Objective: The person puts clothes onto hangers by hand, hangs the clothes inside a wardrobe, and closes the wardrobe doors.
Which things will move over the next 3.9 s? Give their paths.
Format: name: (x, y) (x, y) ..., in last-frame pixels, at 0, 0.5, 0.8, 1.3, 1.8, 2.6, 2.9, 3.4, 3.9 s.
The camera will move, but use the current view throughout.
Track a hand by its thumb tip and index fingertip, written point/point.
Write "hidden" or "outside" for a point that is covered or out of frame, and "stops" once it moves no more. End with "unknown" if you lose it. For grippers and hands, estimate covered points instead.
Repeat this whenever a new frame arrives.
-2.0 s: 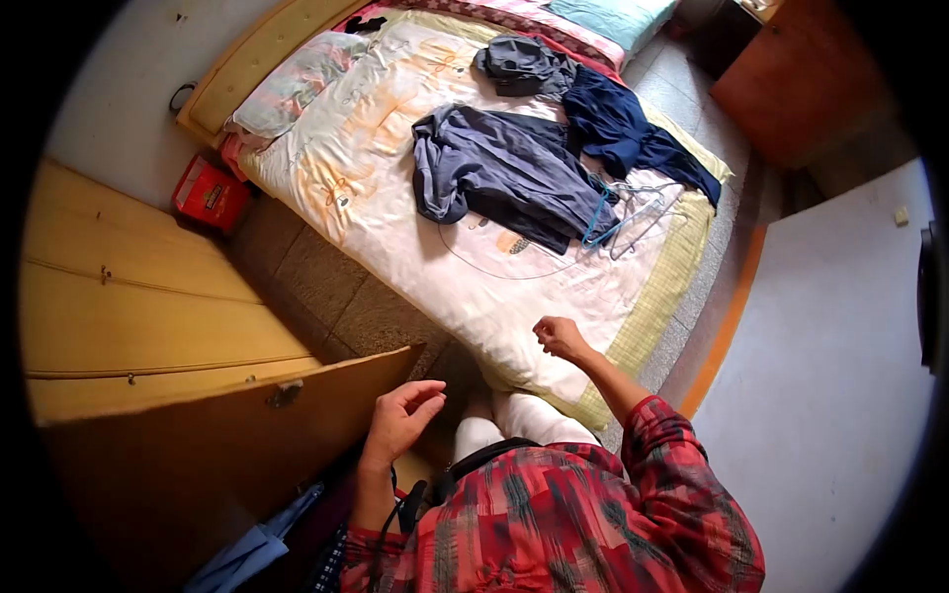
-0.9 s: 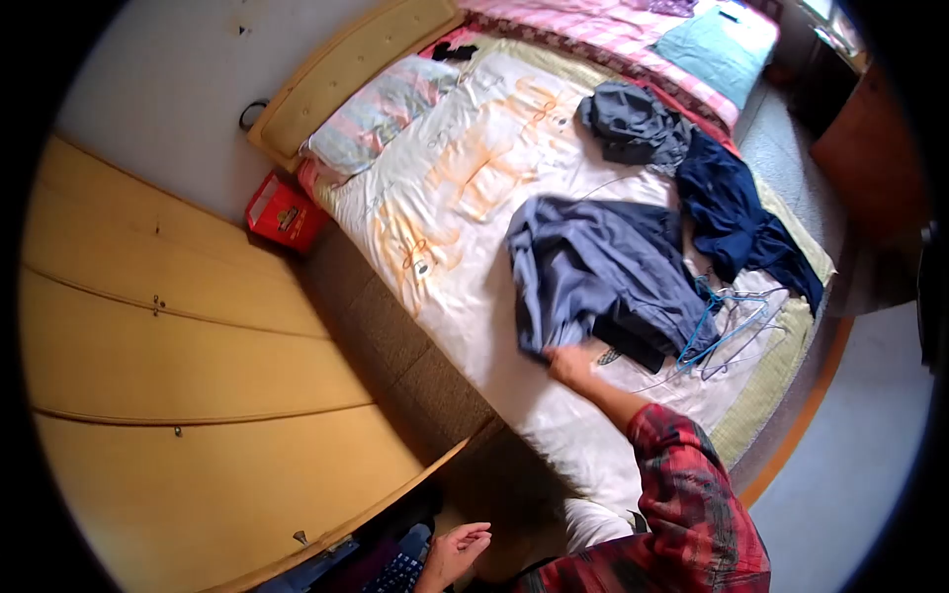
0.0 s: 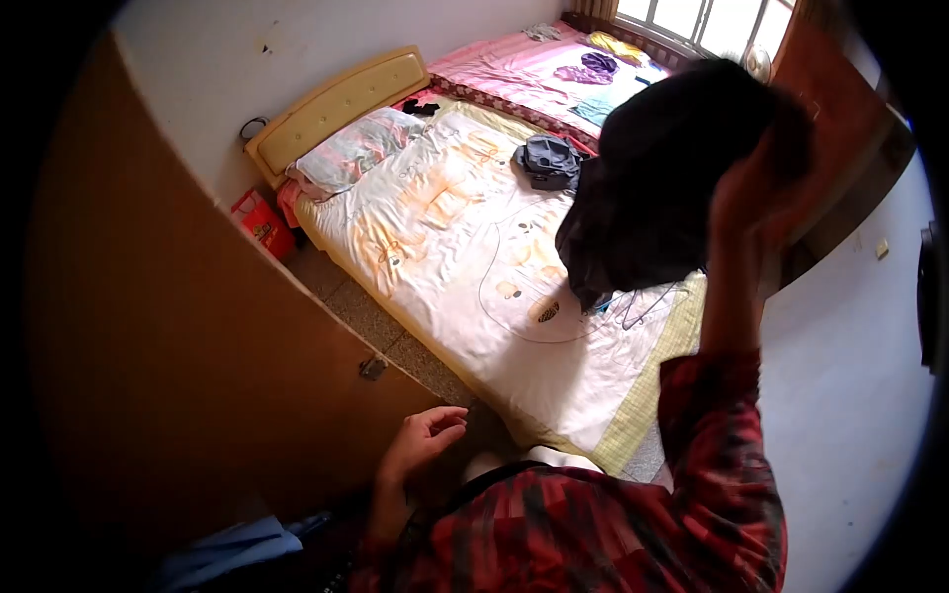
gray-blue jacket: (660, 178) (656, 235) (678, 359) (723, 352) (727, 275) (649, 221) (658, 306) (650, 266) (605, 184)
left hand: (460, 429)/(463, 412) (487, 401)/(487, 385) (634, 316)/(647, 267) (697, 339)/(707, 317) (608, 333)/(602, 309) (581, 106)/(561, 85) (541, 287)/(534, 266) (550, 172)/(536, 171) (570, 156)/(496, 143)
right hand: (737, 127)/(750, 111) (781, 126)/(776, 120) (742, 322)/(735, 298) (787, 293)/(783, 273) (829, 188)/(830, 168) (842, 163)/(834, 149) (743, 264)/(736, 255) (771, 198)/(765, 182) (808, 232)/(806, 221)

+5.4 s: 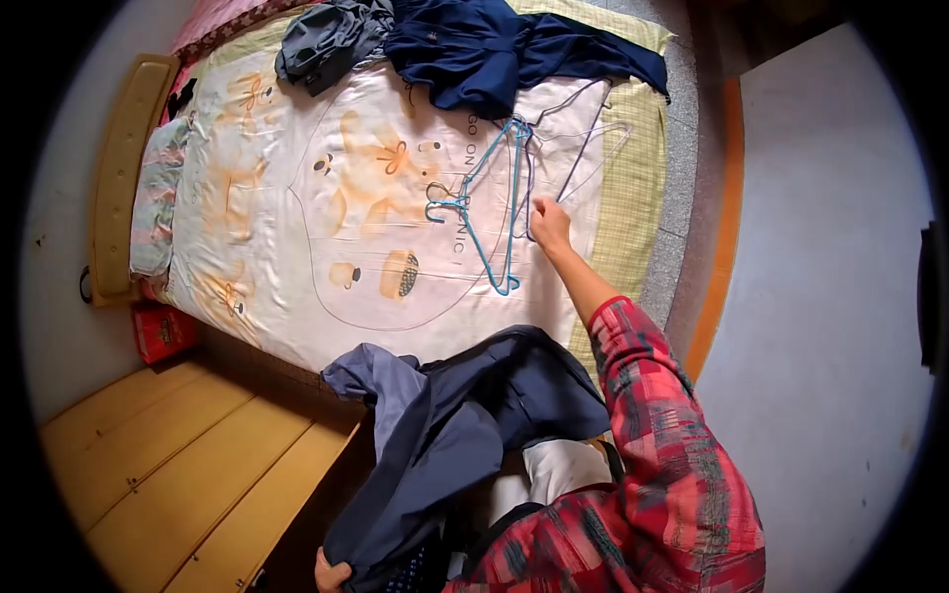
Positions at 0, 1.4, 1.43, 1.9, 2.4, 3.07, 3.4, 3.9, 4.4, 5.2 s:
gray-blue jacket: (452, 430) (413, 426) (413, 426) (431, 415) (435, 424) (423, 427) (435, 428) (426, 435) (416, 430) (404, 484)
dark purple hanger: (560, 148) (560, 148) (560, 148) (560, 148) (526, 152) (602, 124) (458, 183) (458, 183) (454, 186) (404, 139)
blue and white hanger pair: (489, 208) (376, 192) (376, 199) (369, 239) stops
pale lavender wire hanger: (581, 166) (581, 166) (581, 166) (552, 194) (531, 132) (534, 149) (579, 218) (584, 196) (545, 221) (545, 221)
left hand: (342, 558)/(353, 530) (330, 537)/(339, 510) (329, 536)/(338, 510) (328, 528)/(335, 502) (335, 540)/(340, 511) (341, 552)/(340, 519) (344, 558)/(349, 522) (342, 558)/(346, 519) (347, 562)/(351, 531) (337, 573)/(332, 568)
right hand: (531, 207)/(537, 202) (371, 213)/(372, 206) (371, 213)/(374, 204) (552, 224)/(557, 225) (539, 145)/(530, 142) (590, 209)/(574, 197) (601, 237)/(590, 233) (611, 199)/(601, 192) (499, 242)/(497, 238) (330, 56)/(324, 57)

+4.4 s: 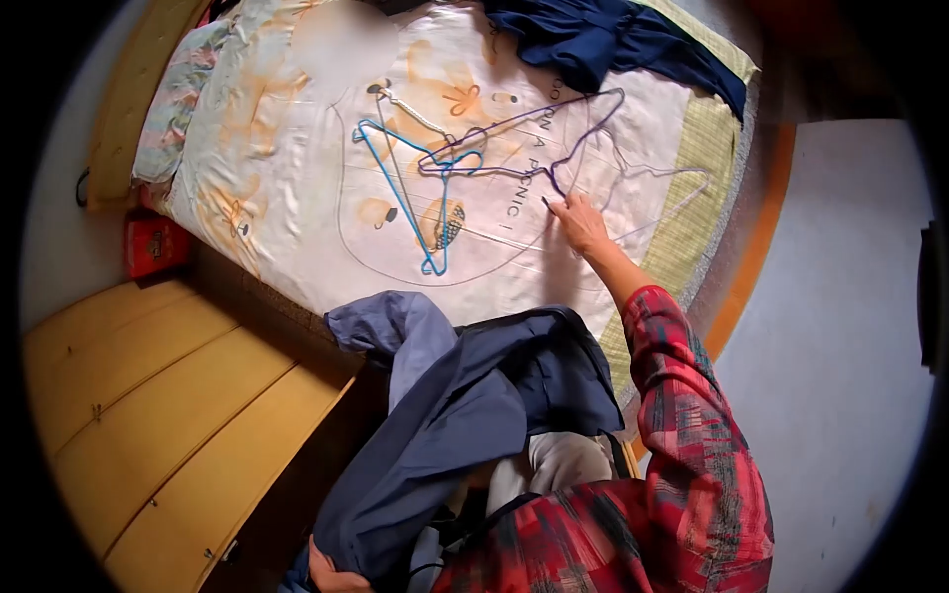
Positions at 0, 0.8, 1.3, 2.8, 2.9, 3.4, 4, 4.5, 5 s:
gray-blue jacket: (452, 408) (448, 478) (443, 586) hidden hidden hidden hidden hidden hidden
dark purple hanger: (531, 145) (565, 72) hidden hidden hidden (651, 495) (743, 469) (881, 388) hidden
left hand: (353, 557)/(356, 517) (339, 568)/(334, 563) (346, 583)/(355, 555) unknown
right hand: (562, 216)/(560, 212) outside unknown

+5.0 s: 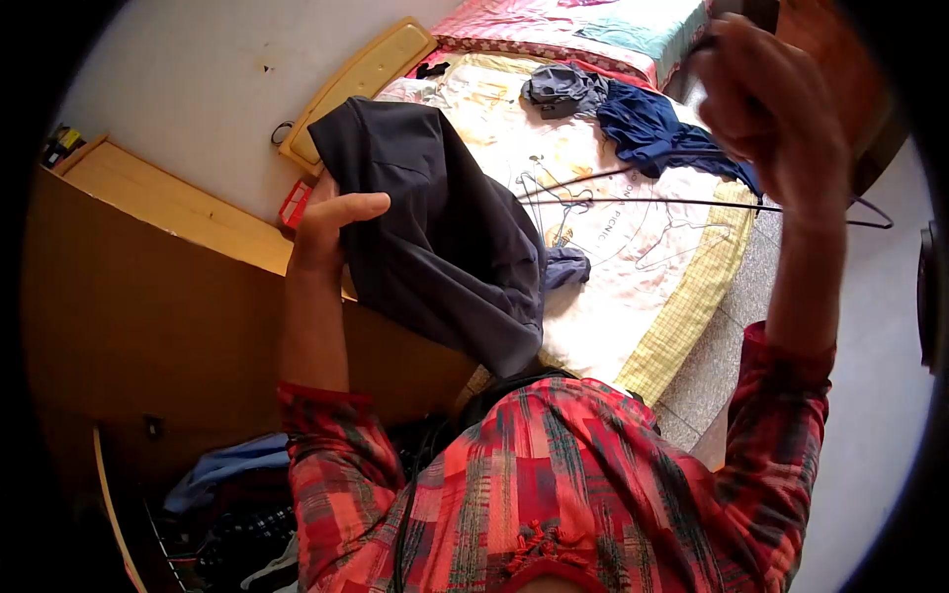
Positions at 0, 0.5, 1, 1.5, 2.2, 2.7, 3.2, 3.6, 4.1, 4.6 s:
gray-blue jacket: (437, 230) (448, 231) (518, 243) (452, 275) (384, 359) (401, 319) (439, 251) (442, 241) (426, 225) (400, 225)
dark purple hanger: (697, 181) (670, 134) (618, 173) (418, 244) (327, 373) (338, 356) (369, 259) (351, 227) (336, 215) (280, 216)
left hand: (378, 197)/(385, 125) (385, 202)/(383, 137) (501, 184)/(508, 157) (346, 227)/(367, 237) (247, 338)/(273, 325) (241, 336)/(271, 312) (301, 295)/(303, 269) (311, 262)/(301, 233) (311, 245)/(300, 219) (272, 253)/(261, 236)
right hand: (754, 29)/(743, 97) outside (504, 9)/(501, 80) (580, 108)/(568, 90) (423, 351)/(389, 353) (469, 259)/(457, 249) (561, 141)/(554, 122) (515, 132)/(516, 124) (480, 57)/(484, 54) (452, 274)/(423, 233)

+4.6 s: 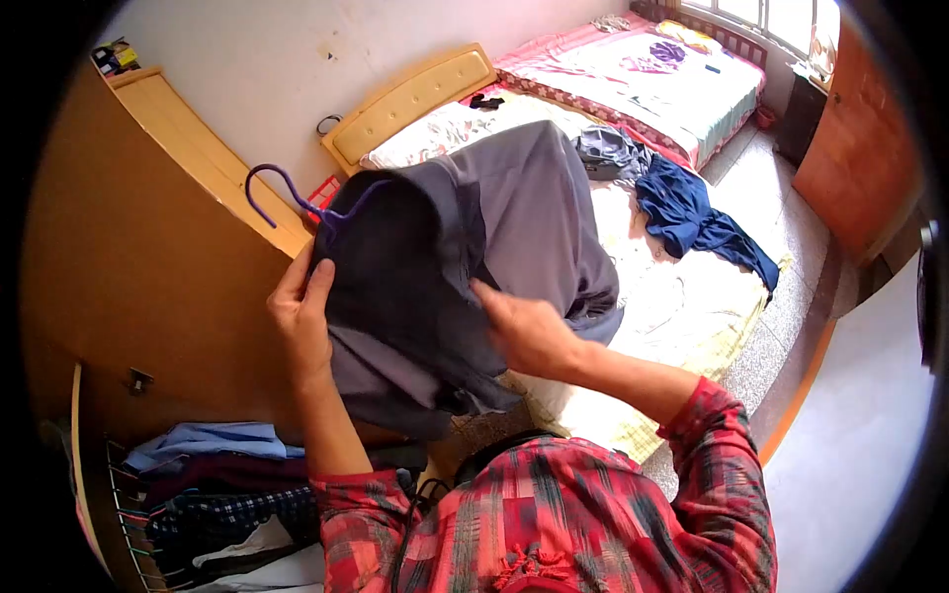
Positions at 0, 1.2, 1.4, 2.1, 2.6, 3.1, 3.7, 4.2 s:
gray-blue jacket: (460, 267) (464, 289) (479, 287) (494, 296) (383, 374) (316, 493) outside outside
dark purple hanger: (341, 222) (470, 193) (490, 182) (449, 222) (333, 301) (244, 457) (271, 586) outside
left hand: (325, 259)/(314, 237) (304, 291)/(343, 292) (319, 274)/(361, 294) (331, 276)/(331, 249) (309, 352)/(293, 326) (249, 503)/(226, 492) outside outside
right hand: (494, 324)/(477, 279) (588, 166)/(586, 165) (613, 162)/(609, 160) (585, 213)/(583, 208) (499, 279)/(520, 261) (349, 397)/(365, 369) (262, 510)/(268, 503) outside

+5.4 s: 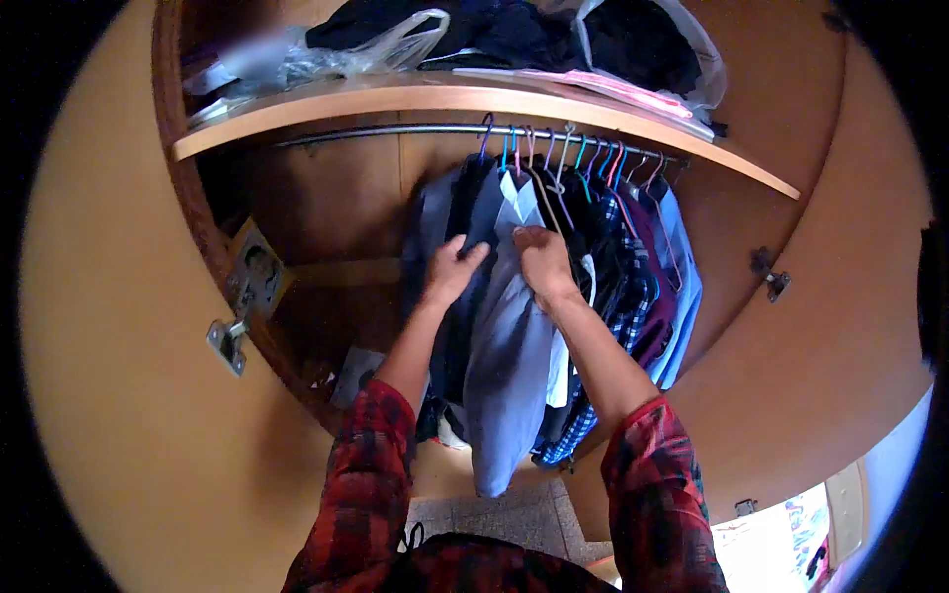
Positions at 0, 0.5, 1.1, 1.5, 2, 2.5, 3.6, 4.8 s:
gray-blue jacket: (482, 311) (479, 306) (472, 313) (607, 453) hidden hidden hidden hidden
left hand: (486, 246)/(463, 231) (458, 201)/(450, 198) (461, 261)/(456, 251) (630, 495)/(634, 499) outside outside outside outside
right hand: (520, 228)/(517, 233) (495, 253)/(500, 258) (539, 395)/(541, 370) (574, 570)/(575, 571) outside outside outside unknown

